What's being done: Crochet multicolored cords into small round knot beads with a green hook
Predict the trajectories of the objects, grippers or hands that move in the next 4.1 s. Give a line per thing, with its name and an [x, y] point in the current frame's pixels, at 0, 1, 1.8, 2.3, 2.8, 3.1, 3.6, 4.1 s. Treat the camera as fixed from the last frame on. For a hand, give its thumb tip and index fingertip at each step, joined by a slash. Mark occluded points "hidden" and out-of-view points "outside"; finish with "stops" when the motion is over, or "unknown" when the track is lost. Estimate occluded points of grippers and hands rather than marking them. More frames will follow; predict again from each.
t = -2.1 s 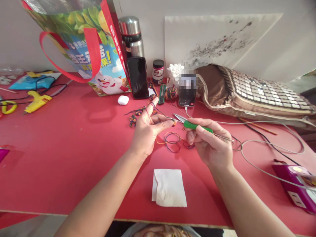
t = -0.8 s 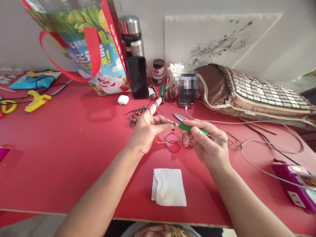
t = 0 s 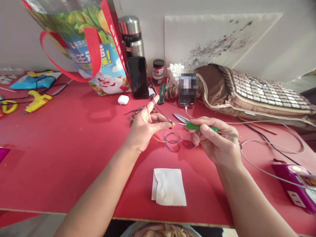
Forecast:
green-handled crochet hook: [202, 128] [190, 132] [201, 130] stops
left hand: [179, 123]/[160, 95] [186, 124]/[162, 100] [181, 123]/[159, 100] [180, 124]/[154, 97] [179, 123]/[154, 96] [179, 123]/[154, 95] [176, 122]/[155, 94] [174, 125]/[165, 95]
right hand: [200, 126]/[196, 123] [192, 132]/[183, 126] [199, 130]/[194, 124] [199, 131]/[194, 126] [198, 131]/[194, 126] [197, 131]/[194, 126] [195, 130]/[193, 127] [194, 132]/[193, 131]

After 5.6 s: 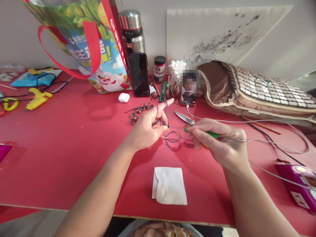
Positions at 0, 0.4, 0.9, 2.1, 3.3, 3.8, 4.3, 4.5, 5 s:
green-handled crochet hook: [201, 133] [202, 131] [201, 130] [205, 132] [201, 129] [202, 128] [203, 133] [195, 139] [197, 136]
multicolored cord with partly crocheted knot: [167, 127] [167, 128] [174, 122] [171, 124] [179, 130] [175, 123] [177, 126] [174, 132] [174, 132]
left hand: [170, 128]/[177, 102] [168, 128]/[181, 101] [181, 123]/[163, 90] [178, 127]/[165, 91] [187, 131]/[178, 98] [184, 122]/[176, 97] [193, 133]/[174, 95] [189, 136]/[170, 101] [178, 136]/[171, 105]
right hand: [191, 131]/[188, 134] [192, 128]/[191, 129] [196, 128]/[193, 125] [200, 128]/[199, 127] [201, 124]/[195, 126] [197, 121]/[189, 119] [184, 130]/[181, 129] [184, 131]/[179, 127] [188, 131]/[181, 129]

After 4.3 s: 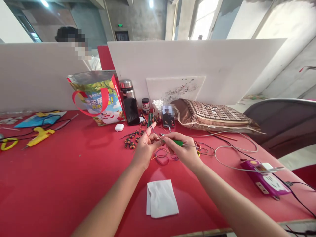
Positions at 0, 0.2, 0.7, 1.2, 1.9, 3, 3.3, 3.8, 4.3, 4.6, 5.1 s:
green-handled crochet hook: [176, 142] [173, 147] [175, 146] [174, 146] [175, 149] [168, 146] [169, 150] [174, 150] [174, 149] [173, 151] [177, 146]
multicolored cord with partly crocheted knot: [161, 141] [161, 147] [161, 147] [162, 144] [163, 147] [154, 145] [156, 146] [160, 146] stops
left hand: [169, 142]/[158, 122] [169, 146]/[156, 126] [163, 148]/[157, 128] [167, 143]/[152, 127] [170, 147]/[153, 124] [159, 138]/[150, 121] [162, 141]/[155, 128] [166, 143]/[159, 126] [166, 143]/[157, 126] [167, 143]/[159, 127] [165, 144]/[160, 132]
right hand: [163, 140]/[163, 142] [164, 142]/[163, 142] [167, 143]/[165, 143] [166, 144]/[165, 141] [167, 146]/[165, 141] [154, 164]/[157, 171] [155, 163]/[156, 164] [168, 148]/[166, 145] [169, 147]/[166, 144] [168, 150]/[165, 144] [173, 144]/[171, 142]

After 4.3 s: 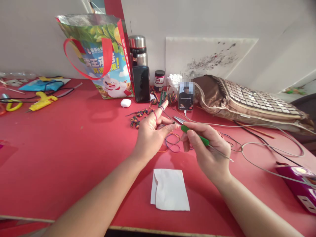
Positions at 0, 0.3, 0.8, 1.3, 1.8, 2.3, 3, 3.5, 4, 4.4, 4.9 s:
green-handled crochet hook: [195, 135] [193, 137] [202, 132] [206, 131] [210, 134] [210, 134] [204, 130] [196, 135] [200, 133] [204, 133] [208, 135]
multicolored cord with partly crocheted knot: [173, 126] [175, 127] [174, 125] [173, 125] [171, 128] [171, 131] [175, 126] [176, 126] [169, 126] [167, 125] [166, 129]
left hand: [183, 125]/[172, 102] [186, 125]/[174, 104] [184, 127]/[176, 109] [182, 127]/[176, 110] [175, 129]/[181, 114] [173, 132]/[184, 118] [184, 125]/[179, 108] [185, 124]/[175, 104] [172, 125]/[172, 102] [168, 125]/[175, 106] [167, 127]/[179, 114]
right hand: [187, 132]/[183, 127] [186, 135]/[183, 127] [197, 127]/[192, 125] [201, 126]/[196, 124] [204, 128]/[198, 128] [205, 128]/[199, 130] [201, 123]/[194, 124] [192, 131]/[187, 126] [198, 128]/[191, 126] [200, 127]/[193, 126] [202, 127]/[196, 129]

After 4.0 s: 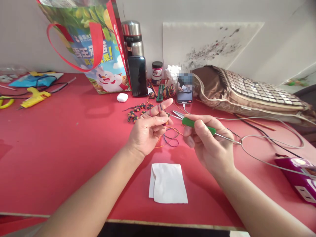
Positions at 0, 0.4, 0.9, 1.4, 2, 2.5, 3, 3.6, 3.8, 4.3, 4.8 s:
green-handled crochet hook: [198, 126] [202, 126] [206, 128] [204, 128] [202, 129] [203, 127] [196, 127] [195, 127] [192, 130] [198, 126] [203, 127]
multicolored cord with partly crocheted knot: [166, 120] [164, 120] [163, 123] [170, 126] [177, 127] [178, 125] [177, 123] [175, 122] [176, 122] [172, 123] [167, 121]
left hand: [169, 118]/[169, 95] [165, 118]/[173, 99] [163, 121]/[177, 107] [173, 125]/[178, 113] [181, 126]/[178, 111] [185, 125]/[179, 99] [183, 120]/[175, 103] [182, 122]/[175, 103] [182, 121]/[173, 102] [177, 121]/[172, 101] [169, 119]/[172, 101]
right hand: [196, 121]/[188, 119] [198, 120]/[191, 119] [200, 120]/[194, 122] [201, 121]/[195, 123] [198, 122]/[191, 124] [199, 119]/[191, 122] [193, 120]/[187, 120] [191, 121]/[185, 122] [189, 123]/[184, 121] [194, 120]/[188, 119] [200, 118]/[193, 120]

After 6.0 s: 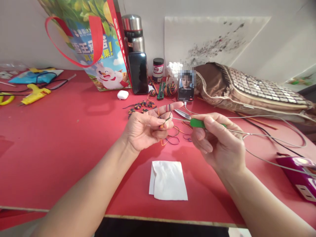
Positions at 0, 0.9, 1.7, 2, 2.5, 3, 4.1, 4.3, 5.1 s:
multicolored cord with partly crocheted knot: [163, 124] [162, 122] [162, 122] [167, 123] [171, 126] [169, 126] [162, 128] [161, 128] [176, 124]
left hand: [163, 123]/[179, 98] [162, 122]/[177, 97] [161, 122]/[178, 100] [169, 123]/[177, 98] [177, 122]/[180, 97] [174, 123]/[178, 97] [166, 126]/[183, 99] [165, 125]/[186, 103] [184, 120]/[185, 104]
right hand: [202, 117]/[196, 119] [201, 118]/[196, 120] [201, 118]/[196, 120] [203, 117]/[198, 118] [203, 118]/[197, 117] [204, 116]/[198, 117] [207, 118]/[201, 122] [206, 119]/[201, 123] [201, 117]/[194, 117]

